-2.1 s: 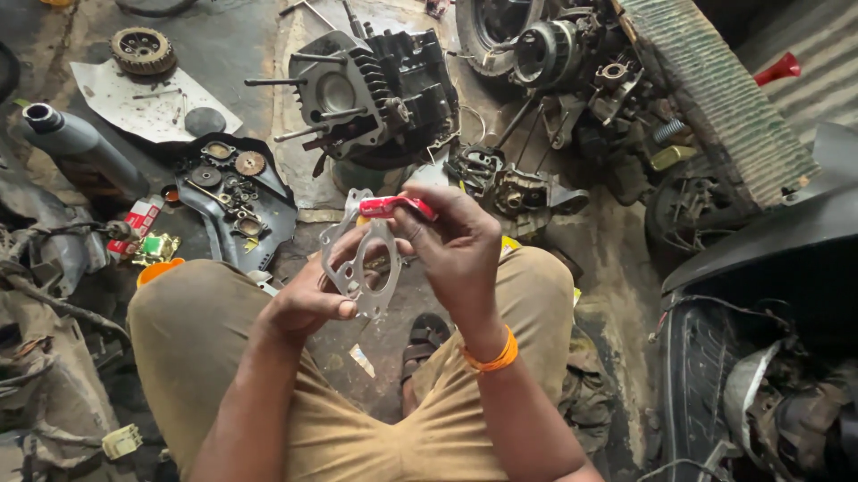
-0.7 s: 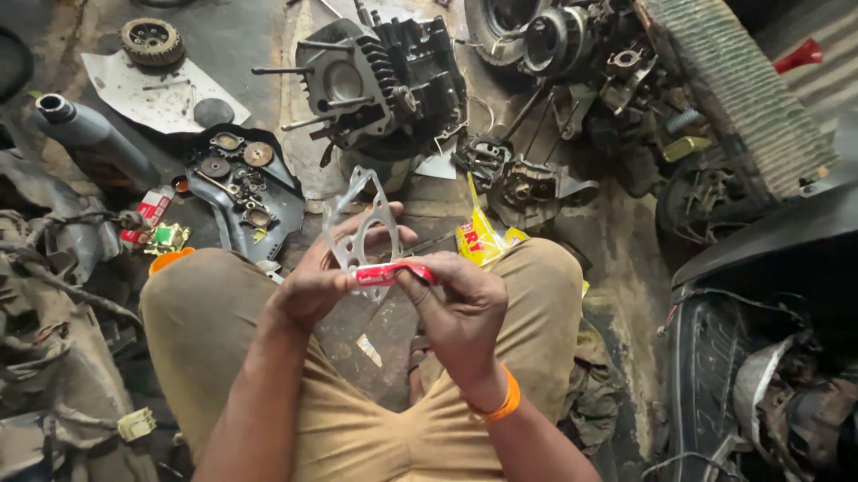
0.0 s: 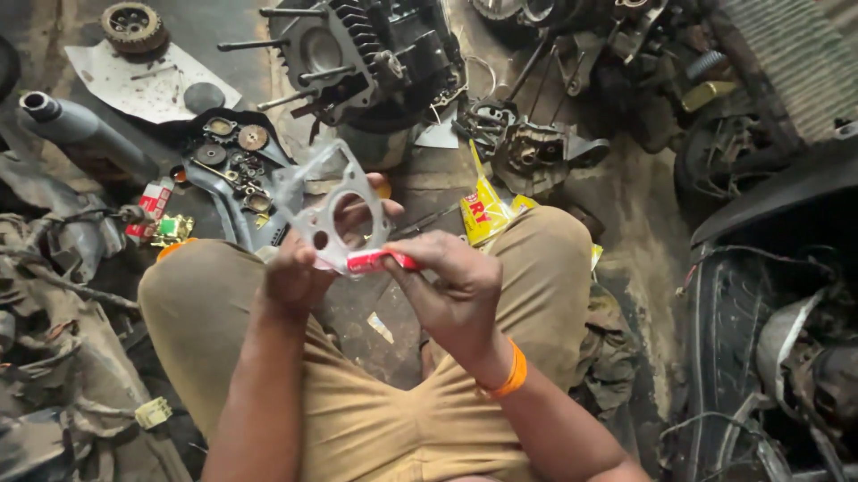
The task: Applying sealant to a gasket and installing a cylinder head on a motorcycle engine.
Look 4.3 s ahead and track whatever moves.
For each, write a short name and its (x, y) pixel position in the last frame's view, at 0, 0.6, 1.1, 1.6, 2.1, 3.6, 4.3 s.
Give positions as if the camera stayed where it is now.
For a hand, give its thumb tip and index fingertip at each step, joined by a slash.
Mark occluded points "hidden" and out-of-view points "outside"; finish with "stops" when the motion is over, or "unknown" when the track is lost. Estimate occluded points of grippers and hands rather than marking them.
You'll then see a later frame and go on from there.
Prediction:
metal cylinder head gasket: (331, 209) (332, 209) (345, 220) (345, 219) (351, 220) (347, 232) (333, 224)
red sealant tube: (379, 260) (414, 231) (405, 169) (402, 179) (407, 185) (383, 148) (318, 223)
left hand: (310, 261)/(376, 180) (311, 257)/(377, 178) (310, 266)/(392, 196) (310, 262)/(390, 199) (324, 269)/(394, 194) (308, 275)/(385, 208) (300, 271)/(364, 211)
right hand: (386, 257)/(390, 241) (423, 231)/(428, 216) (418, 170)/(422, 154) (413, 179)/(419, 165) (412, 188)/(415, 173) (395, 150)/(402, 131) (333, 227)/(335, 206)

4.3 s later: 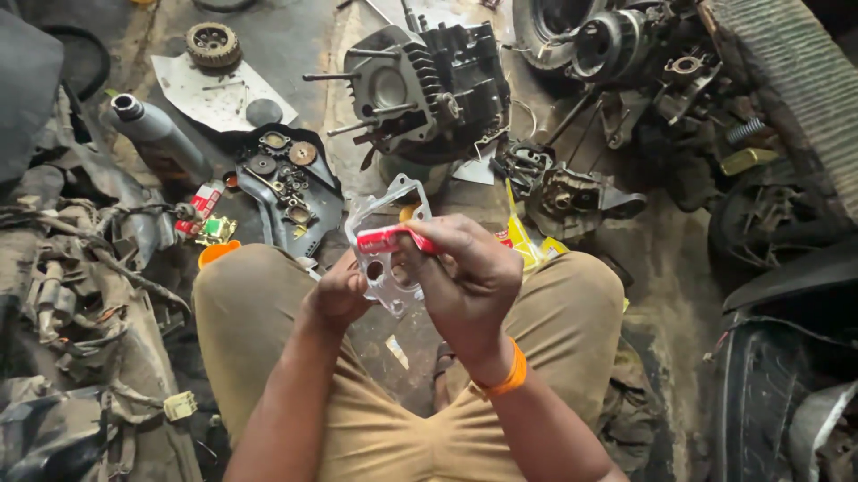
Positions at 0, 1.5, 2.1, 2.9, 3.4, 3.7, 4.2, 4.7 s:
metal cylinder head gasket: (387, 241) (399, 245) (421, 247) (407, 254) (410, 262) (413, 265) (426, 272) (423, 269)
red sealant tube: (390, 240) (456, 223) (469, 215) (461, 215) (466, 225) (468, 234) (474, 248) (473, 242)
small white tube cap: hidden (446, 254) hidden hidden (490, 215) (477, 220) (478, 237) (478, 229)
left hand: (355, 281)/(414, 232) (375, 290)/(439, 224) (399, 294)/(451, 230) (378, 301)/(448, 229) (374, 304)/(446, 237) (377, 306)/(449, 248) (392, 308)/(457, 264) (391, 308)/(455, 259)
right hand: (402, 244)/(408, 225) (460, 241)/(465, 236) (454, 242)/(422, 240) (476, 244)/(469, 231) (505, 219)/(501, 204) (492, 221)/(485, 205) (481, 236)/(474, 226) (483, 219)/(486, 235)

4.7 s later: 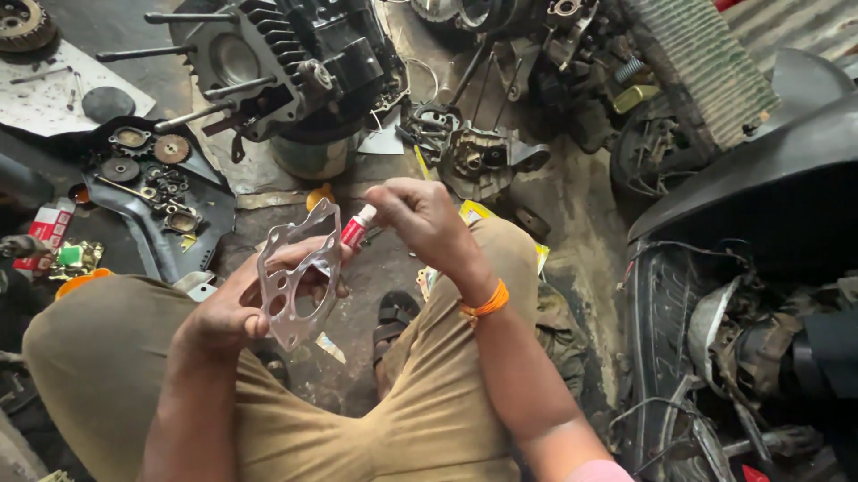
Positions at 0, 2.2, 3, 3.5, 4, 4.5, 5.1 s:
metal cylinder head gasket: (300, 273) hidden (142, 378) (45, 288) (133, 308) (156, 314) (162, 306)
red sealant tube: (354, 232) hidden (162, 321) (127, 207) (199, 250) (204, 263) (221, 260)
small white tube cap: (367, 213) hidden (172, 237) (196, 181) (228, 227) (234, 243) (255, 239)
right hand: (368, 202)/(378, 217) (141, 156)/(125, 146) (171, 234)/(175, 227) (214, 189)/(197, 175) (256, 227)/(228, 214) (234, 239)/(235, 232) (254, 222)/(276, 233)

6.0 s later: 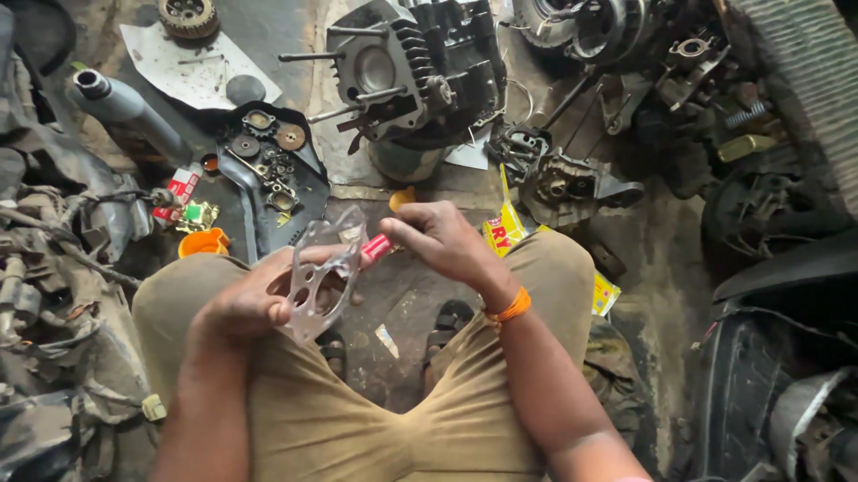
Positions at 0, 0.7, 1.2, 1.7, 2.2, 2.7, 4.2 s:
metal cylinder head gasket: (324, 274) (289, 248) (280, 237) (272, 238) (290, 243) (265, 237) (254, 232)
red sealant tube: (378, 248) (437, 216) stops
left hand: (278, 321)/(364, 263) (266, 320)/(325, 205) (260, 307)/(324, 200) (233, 298)/(315, 206) (247, 307)/(335, 213) (242, 298)/(306, 187) (268, 313)/(274, 166)
right hand: (384, 223)/(410, 236) (318, 277)/(323, 198) (279, 352)/(267, 264) (323, 281)/(324, 207) (330, 283)/(341, 210) (322, 339)/(327, 262) (276, 372)/(282, 285)

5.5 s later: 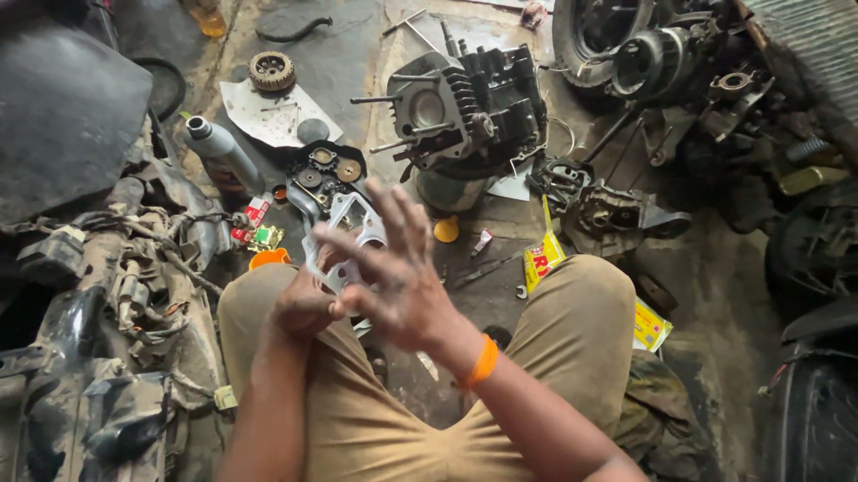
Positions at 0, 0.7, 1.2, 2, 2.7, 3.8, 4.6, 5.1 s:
metal cylinder head gasket: (346, 244) (347, 248) (339, 267) (309, 244) (303, 264) (394, 214) (397, 194) (418, 224)
left hand: (330, 305)/(365, 231) (341, 318)/(376, 231) (283, 273)/(372, 253) (222, 235)/(347, 210) (217, 235)/(354, 235) (276, 202)/(342, 218) (362, 158)/(367, 153) (371, 165)/(382, 165)
right hand: (337, 310)/(319, 241) (334, 310)/(326, 233) (384, 251)/(359, 196) (387, 273)/(378, 199) (376, 283)/(372, 213) (436, 238)/(428, 229) (438, 184)/(439, 169) (464, 196)/(427, 200)

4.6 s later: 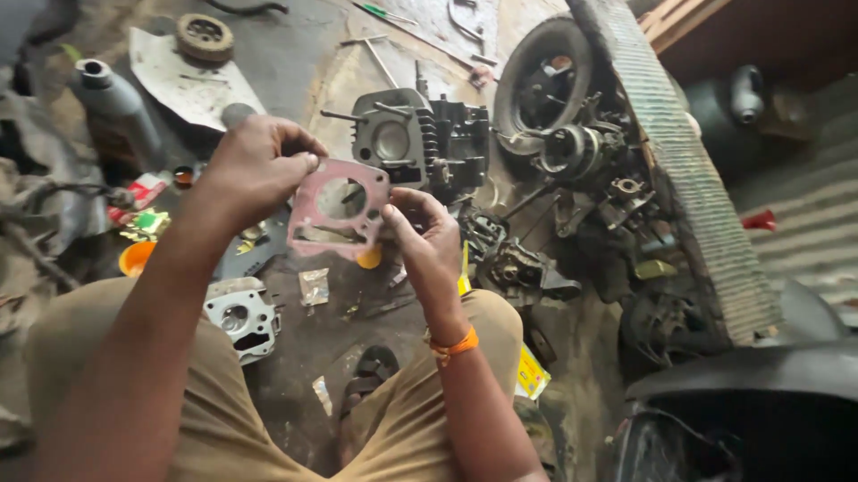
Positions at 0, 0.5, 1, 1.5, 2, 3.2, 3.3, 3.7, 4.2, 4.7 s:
metal cylinder head gasket: (339, 208) (356, 246) (325, 200) (387, 135) (384, 134) (381, 138) (384, 138) (380, 139) (378, 142) (386, 140)
left hand: (309, 159)/(315, 155) (321, 171)/(332, 174) (318, 129)/(349, 117) (347, 143)/(347, 131) (344, 143)/(344, 127) (353, 153)/(343, 132) (350, 169)/(342, 127) (338, 138)/(340, 126) (342, 102)/(356, 104) (359, 136)/(340, 116)
right hand: (387, 209)/(389, 194) (408, 227)/(367, 220) (391, 218)/(380, 214) (424, 158)/(421, 149) (417, 165)/(428, 139) (409, 171)/(420, 145) (409, 173)/(422, 143) (415, 156)/(424, 140) (398, 93)/(393, 82) (411, 129)/(415, 90)

